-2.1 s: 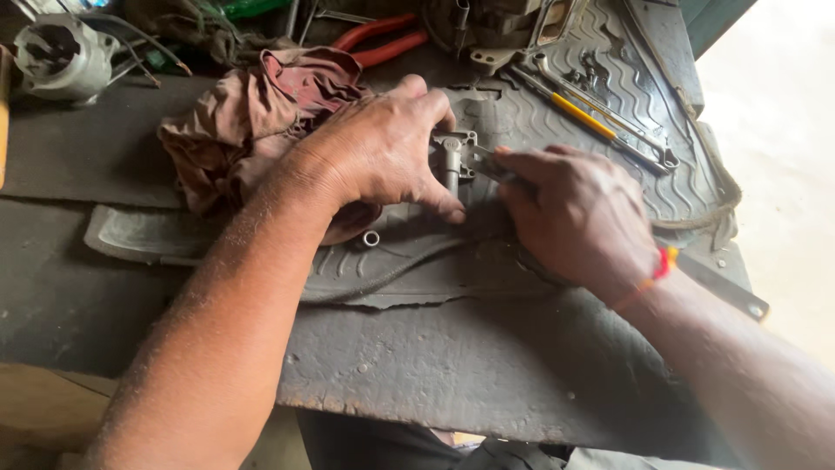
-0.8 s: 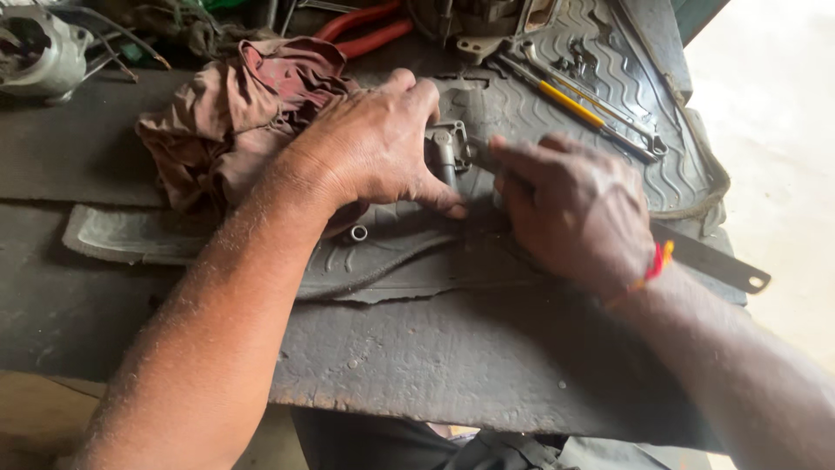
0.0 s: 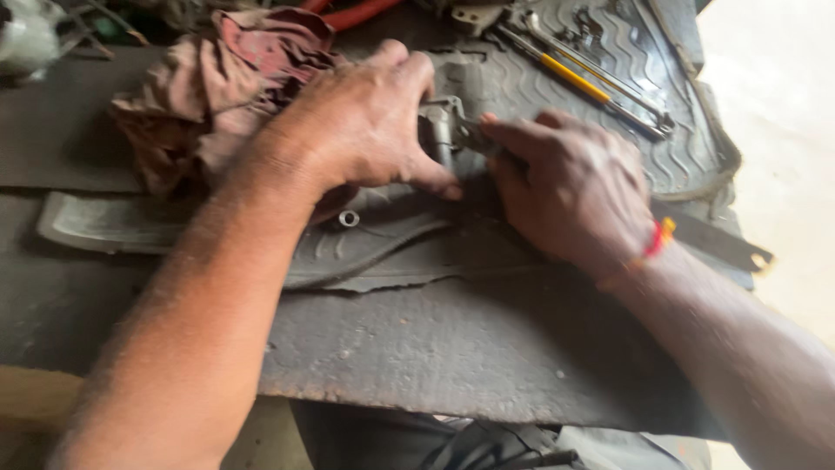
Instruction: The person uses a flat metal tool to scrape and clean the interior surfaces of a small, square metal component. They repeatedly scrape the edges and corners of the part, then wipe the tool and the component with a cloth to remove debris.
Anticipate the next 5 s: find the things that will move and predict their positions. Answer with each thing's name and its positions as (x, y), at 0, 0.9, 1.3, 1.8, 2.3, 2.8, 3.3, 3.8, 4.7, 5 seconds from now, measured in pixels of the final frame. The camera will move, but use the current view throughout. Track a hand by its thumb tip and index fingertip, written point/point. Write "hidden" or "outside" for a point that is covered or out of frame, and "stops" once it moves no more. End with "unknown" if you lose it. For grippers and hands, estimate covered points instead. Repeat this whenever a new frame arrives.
long flat hacksaw blade: (705, 238) (695, 217) (697, 229) (697, 234) (695, 225) (700, 228) (715, 250) (717, 242) (708, 216) (704, 226)
left hand: (447, 205)/(415, 89) (451, 203)/(426, 86) (452, 206)/(422, 86) (447, 200)/(414, 88) (444, 197)/(417, 94) (447, 200)/(424, 89) (463, 199)/(420, 82) (461, 191)/(419, 73) (457, 196)/(427, 81) (448, 198)/(457, 71)
right hand: (496, 156)/(485, 128) (492, 122)/(487, 91) (491, 133)/(484, 102) (490, 152)/(481, 123) (485, 141)/(480, 110) (486, 136)/(480, 108) (503, 155)/(493, 122) (502, 154)/(492, 123) (500, 123)/(489, 97) (510, 123)/(505, 89)

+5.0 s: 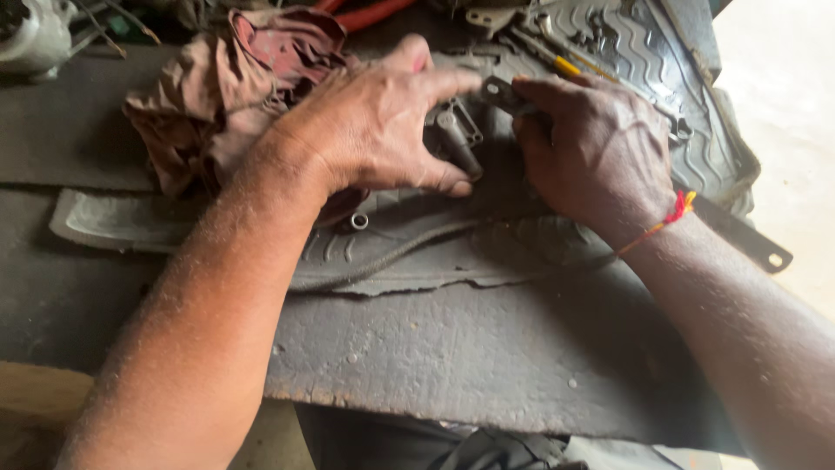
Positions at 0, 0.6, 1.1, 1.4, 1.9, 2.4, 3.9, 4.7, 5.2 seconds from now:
small square metal housing with pipe stub: (453, 128) (451, 127) (447, 128) (446, 115) (458, 128) (461, 130) (462, 108) (465, 115) (466, 118)
long flat hacksaw blade: (728, 228) (739, 237) (745, 235) (755, 246) (731, 237) (725, 235) (742, 231) (751, 218) (747, 210)
left hand: (460, 197)/(472, 67) (456, 184)/(431, 92) (454, 182)/(425, 95) (467, 178)/(406, 98) (466, 172)/(422, 103) (473, 169)/(425, 111) (469, 157)/(430, 76) (474, 160)/(436, 136) (479, 161)/(448, 140)
right hand: (525, 121)/(520, 86) (533, 150)/(499, 115) (525, 137)/(492, 117) (536, 123)/(521, 85) (515, 124)/(486, 104) (515, 115)/(486, 95) (534, 105)/(538, 82) (514, 130)/(520, 123) (528, 108)/(545, 109)

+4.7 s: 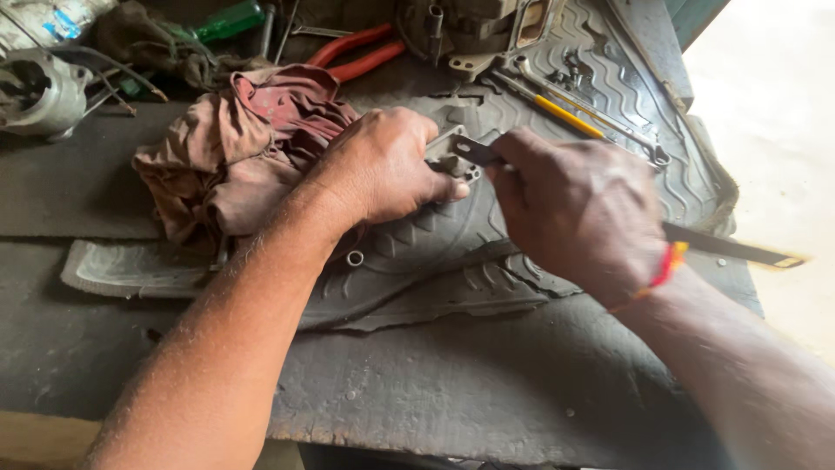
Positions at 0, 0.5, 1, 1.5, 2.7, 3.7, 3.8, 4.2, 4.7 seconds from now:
small square metal housing with pipe stub: (451, 154) (452, 157) (455, 152) (450, 154) (410, 141) (406, 139) (400, 136) (407, 137) (410, 154)
long flat hacksaw blade: (720, 245) (718, 237) (729, 245) (723, 238) (713, 238) (713, 239) (713, 239) (711, 237) (740, 241)
left hand: (462, 195)/(426, 174) (465, 196)/(436, 178) (464, 191)/(427, 178) (456, 198)/(427, 175) (405, 183)/(394, 135) (402, 107)/(390, 167) (399, 103)/(386, 158) (409, 119)/(414, 149) (415, 126)/(391, 152)
right hand: (495, 169)/(502, 161) (508, 147)/(524, 146) (507, 166)/(517, 165) (523, 140)/(536, 135) (510, 137)/(522, 132) (510, 138)/(524, 132) (511, 135)/(524, 133) (509, 134)/(524, 125) (489, 196)/(477, 150)

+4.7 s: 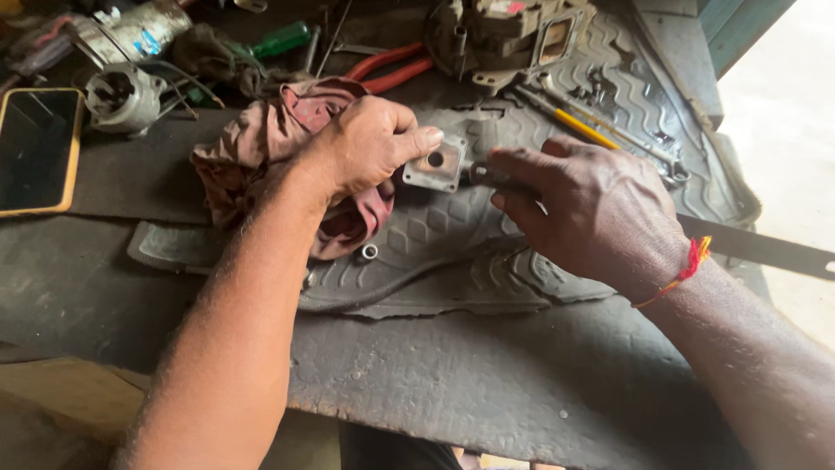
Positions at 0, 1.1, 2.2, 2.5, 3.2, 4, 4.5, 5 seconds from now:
long flat hacksaw blade: (744, 244) (713, 240) (691, 258) (701, 261) (713, 261) (709, 267) stops
left hand: (439, 137)/(418, 161) (449, 134)/(436, 132) (456, 139)/(441, 136) (453, 138)/(441, 136) (448, 142)/(455, 144) stops
right hand: (501, 199)/(491, 157) (489, 199)/(484, 174) (469, 205)/(464, 182) (478, 201)/(471, 179) (493, 171)/(491, 152) stops

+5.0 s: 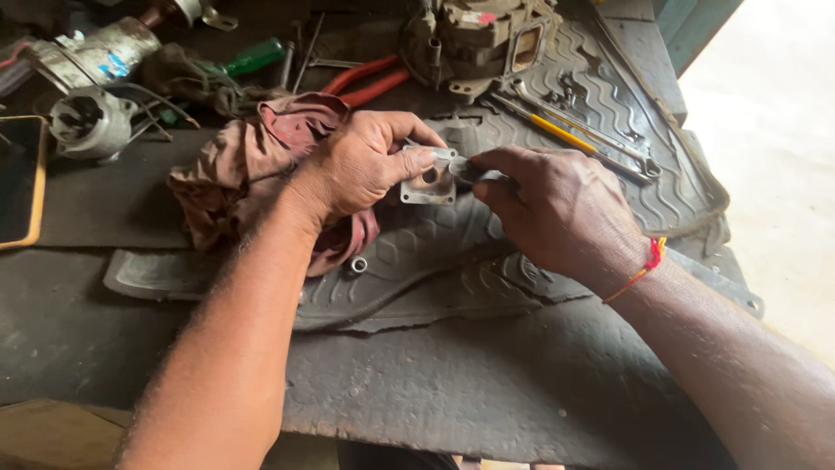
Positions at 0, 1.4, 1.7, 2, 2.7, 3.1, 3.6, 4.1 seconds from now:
small square metal housing with pipe stub: (429, 176) (448, 167) (448, 170) (444, 170) (445, 171) (446, 169) stops
long flat hacksaw blade: (701, 274) (800, 278) (781, 273) (770, 269) (755, 256) (723, 242) (734, 265) (710, 244)
left hand: (434, 157)/(441, 153) (481, 198)/(446, 127) (476, 205)/(452, 139) (469, 208)/(450, 136) (466, 206)/(450, 144) (467, 204)/(445, 150) (466, 205)/(446, 147) (462, 204)/(457, 153)
right hand: (479, 185)/(474, 164) (518, 181)/(513, 159) (513, 197)/(506, 175) (509, 197)/(503, 182) (502, 196)/(498, 183) (483, 174)/(481, 162) (499, 179)/(496, 166) (488, 172)/(487, 156)

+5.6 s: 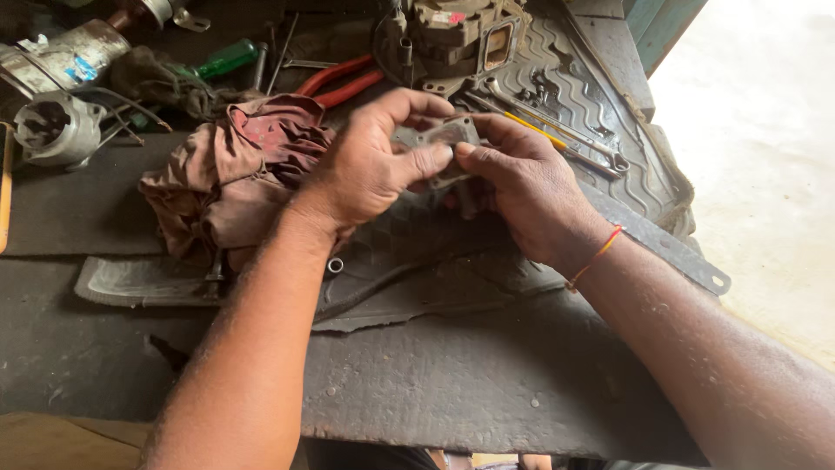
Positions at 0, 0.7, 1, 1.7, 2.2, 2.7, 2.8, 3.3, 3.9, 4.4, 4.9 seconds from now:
small square metal housing with pipe stub: (449, 150) (474, 122) hidden hidden hidden (412, 136) (428, 124) (443, 116) (463, 106) (468, 105) (440, 111)
dirty reddish-pink cloth: (240, 174) (287, 141) (309, 166) (365, 165) (365, 168) (333, 157) (318, 147) (292, 169) (313, 170) (333, 168) (338, 174)
left hand: (448, 152)/(452, 115) (268, 52)/(271, 62) (425, 118)/(406, 73) (357, 70)/(360, 85) (365, 78)/(354, 97) (283, 80)/(313, 99) (395, 139)/(397, 95) (409, 93)/(397, 97) (276, 69)/(310, 92) (295, 69)/(320, 93) (309, 73)/(330, 100)
right hand: (460, 145)/(440, 124) (506, 96)/(469, 104) (471, 82)/(406, 107) (381, 150)/(347, 145) (372, 179)/(352, 165) (457, 85)/(385, 113) (468, 86)/(390, 108) (437, 74)/(399, 143) (503, 73)/(466, 91) (528, 59)/(457, 84) (454, 110)/(430, 92)

